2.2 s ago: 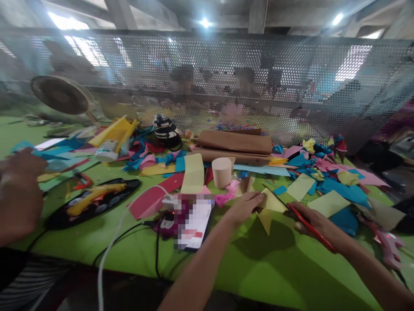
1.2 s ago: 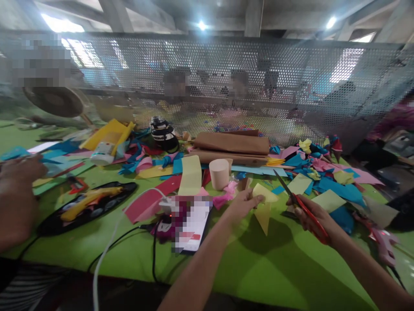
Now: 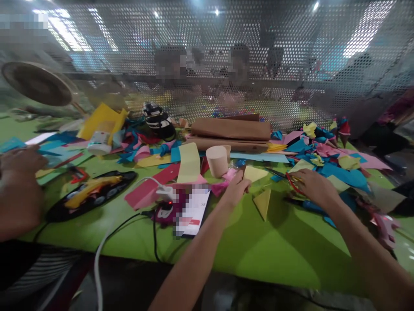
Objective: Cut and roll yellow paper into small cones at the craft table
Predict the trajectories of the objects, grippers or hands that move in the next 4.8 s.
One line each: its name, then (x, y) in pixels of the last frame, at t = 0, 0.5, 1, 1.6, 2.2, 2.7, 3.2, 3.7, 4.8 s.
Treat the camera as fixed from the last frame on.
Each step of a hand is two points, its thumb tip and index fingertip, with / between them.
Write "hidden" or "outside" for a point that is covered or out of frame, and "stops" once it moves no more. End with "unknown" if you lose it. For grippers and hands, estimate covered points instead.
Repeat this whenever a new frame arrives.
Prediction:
red-handled scissors: (292, 181) (309, 180) stops
folded yellow paper triangle: (255, 175) (255, 175) (259, 177) (259, 174) (258, 175) (265, 180) (265, 180) (267, 182) (268, 183)
folded yellow paper triangle: (263, 204) (263, 204) (266, 213) (264, 197) (273, 177) (271, 180) (272, 181) (274, 182) (274, 183)
left hand: (250, 184)/(246, 186) (249, 180)/(249, 183) (253, 183)/(255, 186) (255, 181)/(258, 182) (255, 183)/(259, 185) (260, 183)/(263, 185) (262, 183)/(262, 193) (263, 184)/(262, 195) (263, 187)/(262, 196)
right hand: (294, 181)/(287, 176) (268, 206)/(267, 200) (269, 206)/(267, 203) (267, 195)/(273, 196) (277, 180)/(282, 182) (274, 181)/(279, 184) (274, 181)/(277, 178) stops

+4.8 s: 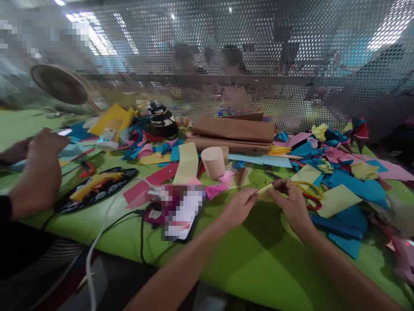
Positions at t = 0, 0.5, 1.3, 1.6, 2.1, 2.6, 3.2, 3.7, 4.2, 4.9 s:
folded yellow paper triangle: (267, 194) (266, 194) (267, 195) (267, 195) (267, 185) (267, 187) (263, 193) (263, 192) (266, 196) (266, 194)
left hand: (258, 195)/(257, 204) (259, 194)/(259, 191) (257, 192)/(259, 191) (256, 192)/(257, 197) (253, 185)/(253, 194) (254, 186)/(254, 193) (256, 190)/(256, 194) (257, 192)/(257, 193) (259, 195)/(258, 199) (255, 191)/(255, 195)
right hand: (270, 188)/(274, 187) (269, 190)/(269, 191) (269, 191)/(270, 193) (269, 191)/(270, 191) (270, 188)/(272, 194) (268, 189)/(271, 195) (268, 192)/(262, 187) (268, 192)/(262, 186) (268, 192)/(265, 191) (272, 189)/(271, 188)

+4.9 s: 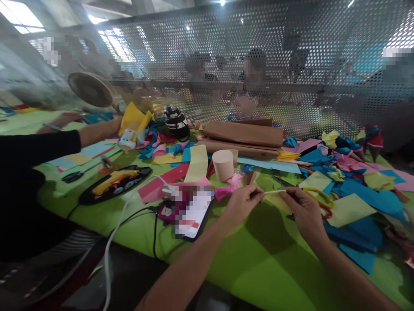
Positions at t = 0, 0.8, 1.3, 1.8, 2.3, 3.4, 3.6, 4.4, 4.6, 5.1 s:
folded yellow paper triangle: (272, 195) (267, 191) (267, 191) (265, 189) (263, 185) (271, 195) stops
folded yellow paper triangle: (276, 199) (270, 194) (271, 193) (268, 191) (266, 187) (272, 197) stops
left hand: (265, 194)/(264, 199) (260, 189)/(255, 200) (261, 190)/(258, 199) (261, 187)/(258, 197) (257, 184)/(256, 191) (271, 196)/(267, 204) (270, 195)/(267, 204) (267, 193)/(265, 203) (264, 191)/(262, 199) (263, 193)/(262, 202)
right hand: (281, 193)/(280, 193) (275, 199)/(276, 202) (276, 198)/(276, 197) (285, 192)/(281, 197) (310, 198)/(305, 190) (278, 199)/(277, 194) (278, 199)/(277, 195) (278, 199)/(278, 193) (274, 204)/(276, 189) (278, 196)/(278, 202)

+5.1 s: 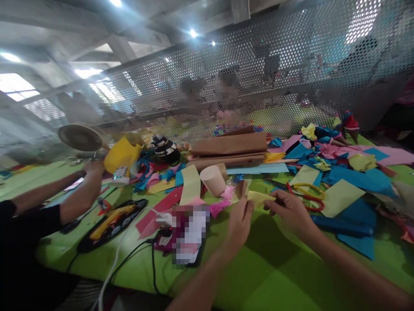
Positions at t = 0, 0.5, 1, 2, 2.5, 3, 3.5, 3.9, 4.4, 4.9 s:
folded yellow paper triangle: (258, 199) (259, 199) (262, 207) (259, 200) (258, 199) (261, 199) (259, 200) (259, 196) (262, 195) (263, 196)
folded yellow paper triangle: (262, 201) (263, 202) (271, 210) (286, 229) (285, 234) stops
pink hot glue gun: (408, 235) (408, 235) (408, 235) (408, 235) outside outside outside (319, 220) (294, 216) (295, 216)
left hand: (252, 201)/(254, 210) (253, 198)/(251, 204) (252, 200)/(255, 207) (250, 199)/(248, 201) (252, 200)/(248, 196) (253, 201)/(250, 197) (253, 202)/(249, 200) (253, 201)/(250, 200) (256, 201)/(254, 200) (257, 203)/(255, 206)
right hand: (266, 201)/(269, 206) (264, 206)/(270, 208) (268, 221)/(273, 220) (285, 234)/(294, 239) outside outside outside/(407, 246) (310, 236)/(303, 232) (284, 227)/(279, 219) (285, 229)/(281, 222)

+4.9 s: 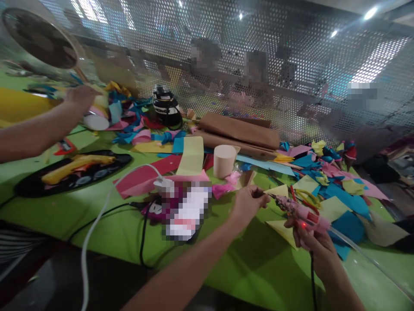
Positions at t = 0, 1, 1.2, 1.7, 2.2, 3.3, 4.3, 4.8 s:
pink hot glue gun: (306, 218) (305, 217) (306, 217) (305, 218) (306, 218) (313, 218) (317, 216) (320, 215)
right hand: (299, 227)/(290, 220) (298, 227)/(291, 224) (298, 227)/(291, 225) (296, 227)/(290, 224) (297, 226)/(291, 222) (302, 224)/(295, 221) (307, 222)/(298, 226) (310, 222)/(301, 226)

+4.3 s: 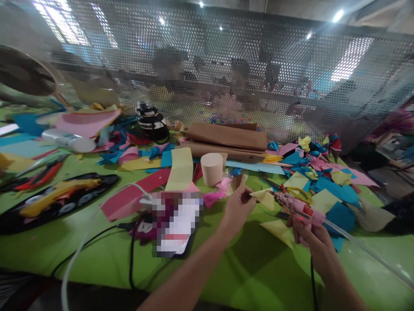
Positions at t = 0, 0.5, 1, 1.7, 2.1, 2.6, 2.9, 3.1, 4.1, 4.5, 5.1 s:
pink hot glue gun: (302, 212) (306, 211) (307, 211) (301, 213) (306, 210) (305, 210) (307, 212) (351, 214) (398, 257) stops
left hand: (258, 198)/(253, 199) (258, 197)/(253, 197) (257, 197)/(253, 198) (258, 198)/(254, 199) (257, 197)/(253, 198) (257, 197)/(252, 197) (257, 195)/(251, 195) (255, 193)/(249, 192) (255, 192)/(249, 190) (253, 191)/(248, 189) (253, 192)/(251, 192)
right hand: (295, 220)/(289, 224) (298, 218)/(291, 224) (298, 219)/(292, 224) (293, 223)/(287, 226) (298, 219)/(291, 225) (297, 220)/(291, 225) (300, 222)/(294, 228) (341, 222)/(328, 221) (392, 256)/(406, 280) (304, 229)/(299, 228) (278, 225)/(280, 223)

